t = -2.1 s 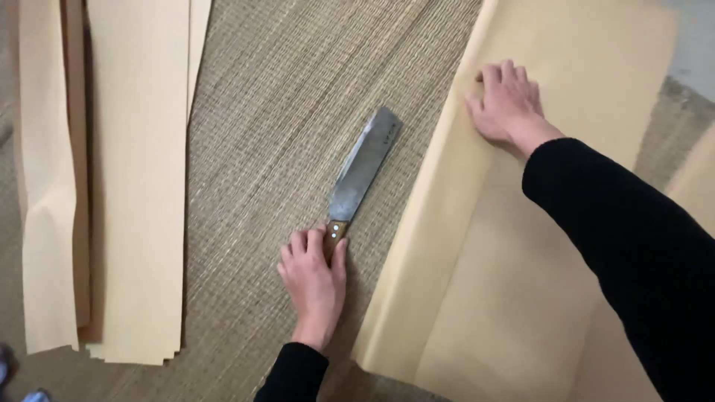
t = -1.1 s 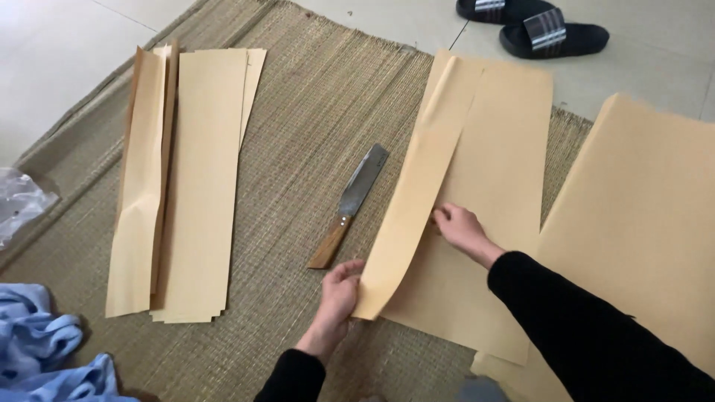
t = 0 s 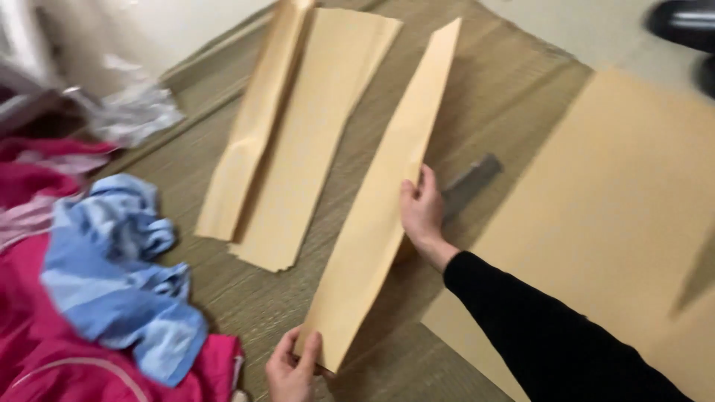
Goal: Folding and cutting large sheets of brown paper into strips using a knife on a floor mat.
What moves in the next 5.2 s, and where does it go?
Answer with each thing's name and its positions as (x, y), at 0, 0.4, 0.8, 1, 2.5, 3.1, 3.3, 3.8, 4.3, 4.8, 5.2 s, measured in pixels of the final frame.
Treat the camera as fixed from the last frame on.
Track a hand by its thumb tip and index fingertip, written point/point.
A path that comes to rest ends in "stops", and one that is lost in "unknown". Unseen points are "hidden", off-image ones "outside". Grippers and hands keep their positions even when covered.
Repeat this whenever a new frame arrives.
narrow brown paper strip: (383, 201) (247, 182) (244, 141) (248, 125) (309, 157) stops
wide brown paper sheet: (581, 240) (581, 240) (581, 240) (581, 240) (537, 222) (532, 234) (527, 234) (523, 240) (523, 245) stops
left hand: (314, 338)/(313, 328) (208, 338)/(204, 332) (195, 251)/(190, 250) (197, 224)/(192, 223) (424, 293)/(439, 260) (481, 329)/(480, 288) (447, 312)/(463, 279) (440, 326)/(457, 292) (435, 332)/(453, 298) stops
right hand: (407, 186)/(416, 167) (274, 170)/(285, 151) (253, 214)/(267, 197) (272, 219)/(284, 208) (497, 318)/(507, 279) (476, 281)/(485, 290) (483, 287)/(493, 295) (487, 295)/(498, 300) stops

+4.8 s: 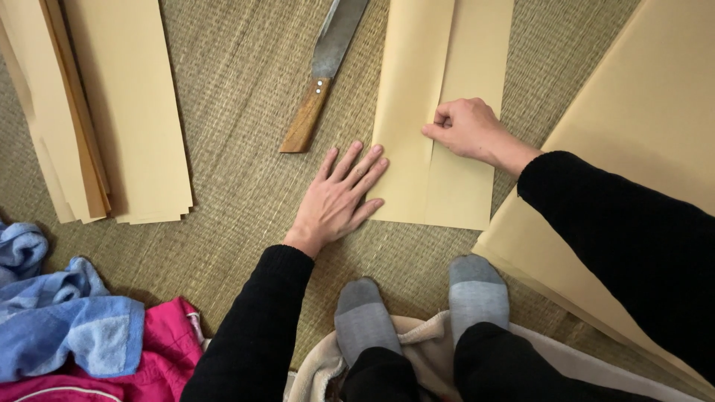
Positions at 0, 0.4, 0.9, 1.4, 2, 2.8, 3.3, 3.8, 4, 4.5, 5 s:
wide brown paper sheet: (445, 63) (444, 65) (443, 64) (443, 60) (430, 40) (423, 44) (424, 48) (422, 47) (419, 46) (419, 50) (431, 55)
left hand: (382, 202)/(388, 159) (383, 203)/(388, 160) (383, 204)/(388, 160) (382, 204)/(385, 163) (371, 206)/(373, 169) (370, 207)/(375, 169) (371, 208)/(376, 170) (370, 209)/(377, 172) (373, 178)/(377, 146) (361, 209)/(381, 175) (370, 243)/(367, 216)
right hand: (429, 135)/(440, 138) (428, 136)/(440, 138) (427, 136)/(441, 139) (429, 136)/(442, 140) (373, 190)/(354, 161) (374, 175)/(362, 151) (379, 162)/(362, 141) (385, 118)/(371, 92) (382, 120)/(372, 92) (383, 119)/(370, 91) (384, 140)/(374, 104)

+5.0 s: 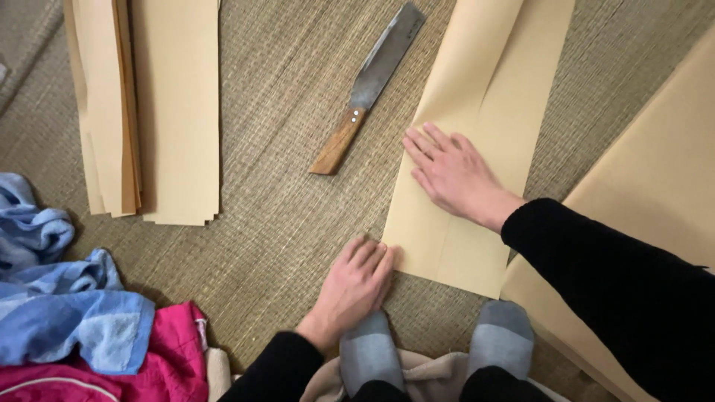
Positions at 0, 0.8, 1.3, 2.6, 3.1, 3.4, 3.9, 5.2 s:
wide brown paper sheet: (483, 106) (476, 100) (480, 93) (470, 93) (474, 84) (474, 72) (473, 69) (475, 59)
left hand: (392, 274)/(391, 246) (404, 205)/(412, 169) (404, 203)/(414, 167) (433, 92)/(433, 53) stops
right hand: (415, 173)/(408, 137) (424, 115)/(414, 92) (410, 145)/(408, 110) (423, 38)/(423, 8) (426, 24)/outside outside (418, 8)/outside outside

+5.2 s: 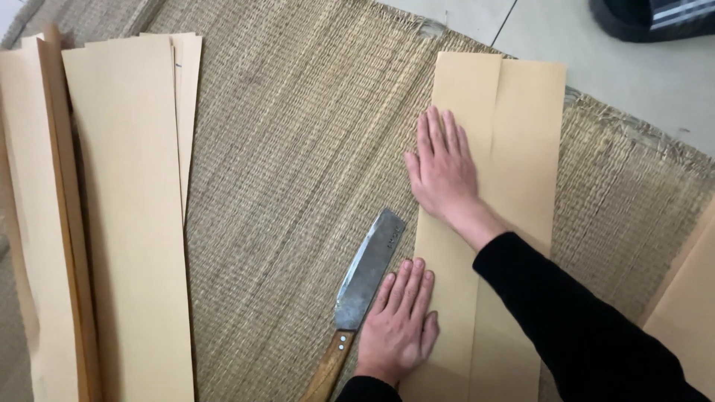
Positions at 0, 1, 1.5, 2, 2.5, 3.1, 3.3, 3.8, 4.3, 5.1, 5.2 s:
knife with wooden handle: (351, 310) (351, 310) (351, 310) (351, 310) (351, 310) (364, 312) (352, 326) outside outside outside outside
wide brown paper sheet: (480, 279) (481, 280) (488, 285) (493, 295) (497, 301) (488, 302) (486, 307) (482, 313) (482, 321) stops
left hand: (436, 314)/(427, 270) (434, 315)/(426, 272) (437, 318)/(435, 274) (438, 340)/(438, 300) outside (358, 367)/(334, 332) (339, 384)/(320, 343) outside outside outside outside
right hand: (409, 153)/(424, 114) (418, 115)/(435, 79) (438, 253)/(441, 216) (441, 360)/(445, 317) (447, 356)/(454, 306) (434, 356)/(436, 310) (433, 354)/(432, 311) (428, 360)/(433, 308) (431, 362)/(429, 310) (420, 370)/(426, 309) (420, 371)/(427, 309)

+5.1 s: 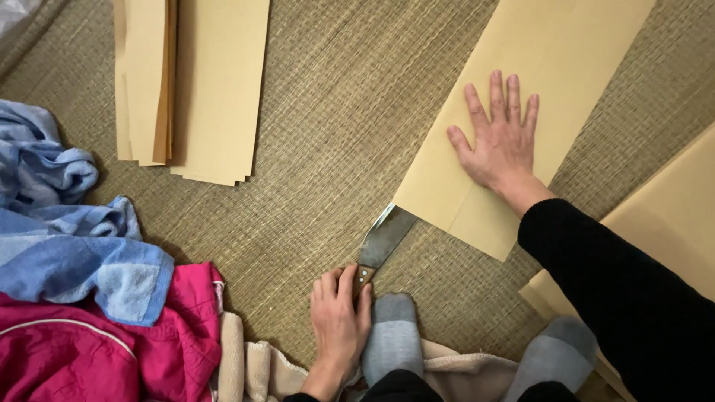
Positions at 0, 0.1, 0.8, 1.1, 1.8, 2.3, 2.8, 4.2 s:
knife with wooden handle: (375, 251) (375, 251) (375, 248) (368, 256) (375, 239) (378, 240) (380, 238) (387, 206)
left hand: (368, 287)/(354, 264) (367, 286)/(353, 264) (367, 284)/(354, 262) (360, 290)/(346, 269) (366, 273)/(353, 251) (367, 275)/(355, 251) (367, 272)/(357, 248) (375, 239)/(363, 215)
right hand: (452, 130)/(473, 84) (452, 130)/(473, 83) (452, 131)/(473, 85) (452, 131)/(474, 85) (452, 132)/(474, 86) (450, 140)/(469, 95) (451, 145)/(470, 99) (451, 153)/(475, 103)

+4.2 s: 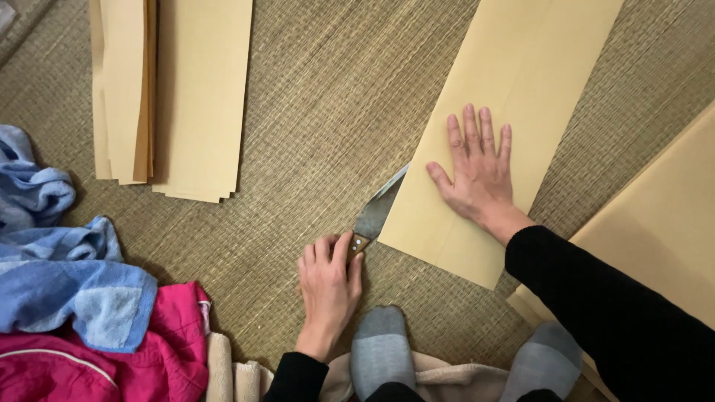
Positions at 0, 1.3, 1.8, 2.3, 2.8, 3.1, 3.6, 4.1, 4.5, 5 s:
knife with wooden handle: (370, 221) (383, 183) (377, 180) (372, 188) (384, 159) (389, 142) (397, 118) (404, 93) (411, 70) (412, 52)
wide brown paper sheet: (499, 112) (513, 92) (501, 95) (498, 96) (499, 92) (501, 88) (504, 85) (509, 77) stops
left hand: (359, 254)/(347, 231) (427, 231)/(428, 204) (374, 207)/(356, 178) (366, 216)/(351, 196) (377, 188)/(363, 167) (381, 170)/(368, 151) (390, 148)/(378, 128) (395, 124)/(385, 103) (402, 102)/(392, 81) (445, 118)/(446, 93)
right hand: (433, 165)/(455, 114) (451, 89)/(467, 54) (455, 63)/(474, 21) (457, 60)/(472, 21) (461, 59)/(475, 20) (462, 58)/(483, 14) stops

